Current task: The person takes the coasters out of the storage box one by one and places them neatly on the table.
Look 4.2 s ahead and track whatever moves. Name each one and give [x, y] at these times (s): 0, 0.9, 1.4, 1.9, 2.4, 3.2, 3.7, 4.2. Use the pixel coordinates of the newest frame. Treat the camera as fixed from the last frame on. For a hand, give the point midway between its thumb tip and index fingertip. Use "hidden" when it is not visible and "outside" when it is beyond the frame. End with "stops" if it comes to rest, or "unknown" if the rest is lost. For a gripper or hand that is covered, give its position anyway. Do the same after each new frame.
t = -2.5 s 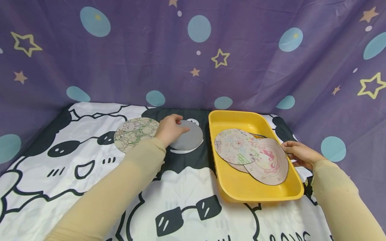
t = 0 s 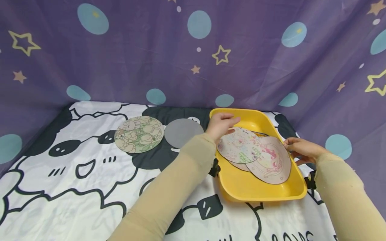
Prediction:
left hand: [232, 117] [239, 119] [234, 124] [231, 126] [230, 128] [230, 140] [230, 139] [227, 137]

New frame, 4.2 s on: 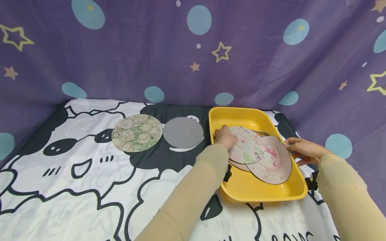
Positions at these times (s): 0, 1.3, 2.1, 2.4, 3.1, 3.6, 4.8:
pastel floral round coaster: [243, 145] [248, 143] [255, 135] [259, 133] [257, 126] [249, 120] [215, 119]
left hand: [227, 137] [231, 132] [237, 128] [241, 126] [238, 120] [229, 116] [195, 119]

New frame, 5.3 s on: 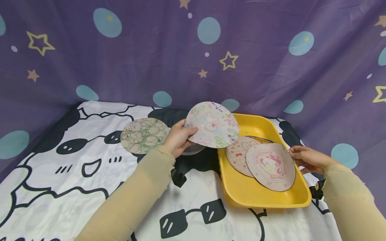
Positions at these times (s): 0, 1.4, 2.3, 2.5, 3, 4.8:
pastel floral round coaster: [212, 125] [186, 122] [162, 116] [155, 114] [140, 111] [96, 119]
left hand: [193, 124] [166, 123] [143, 118] [137, 117] [122, 114] [81, 122]

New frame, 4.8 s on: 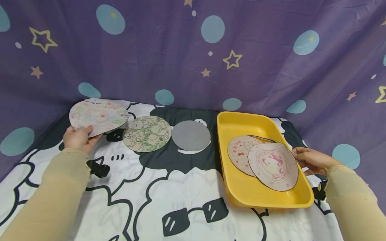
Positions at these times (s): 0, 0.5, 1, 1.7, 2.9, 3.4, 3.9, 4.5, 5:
pastel floral round coaster: [98, 116] [95, 121] [96, 122] [98, 128] stops
left hand: [84, 120] [82, 123] [83, 125] [85, 132] [84, 136] [74, 136] [67, 135] [77, 128] [86, 125]

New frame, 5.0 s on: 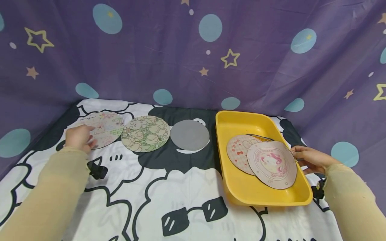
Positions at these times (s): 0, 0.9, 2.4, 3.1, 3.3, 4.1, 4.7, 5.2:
left hand: [84, 125] [97, 120] [125, 119] [138, 119] [142, 120] [158, 120] [173, 119] [184, 118]

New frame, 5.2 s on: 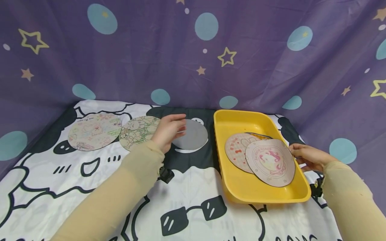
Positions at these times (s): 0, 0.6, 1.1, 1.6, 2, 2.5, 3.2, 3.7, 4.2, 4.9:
left hand: [181, 118] [192, 118] [201, 119] [211, 120] [219, 121] [228, 125] [242, 128] [245, 129] [245, 135] [241, 139]

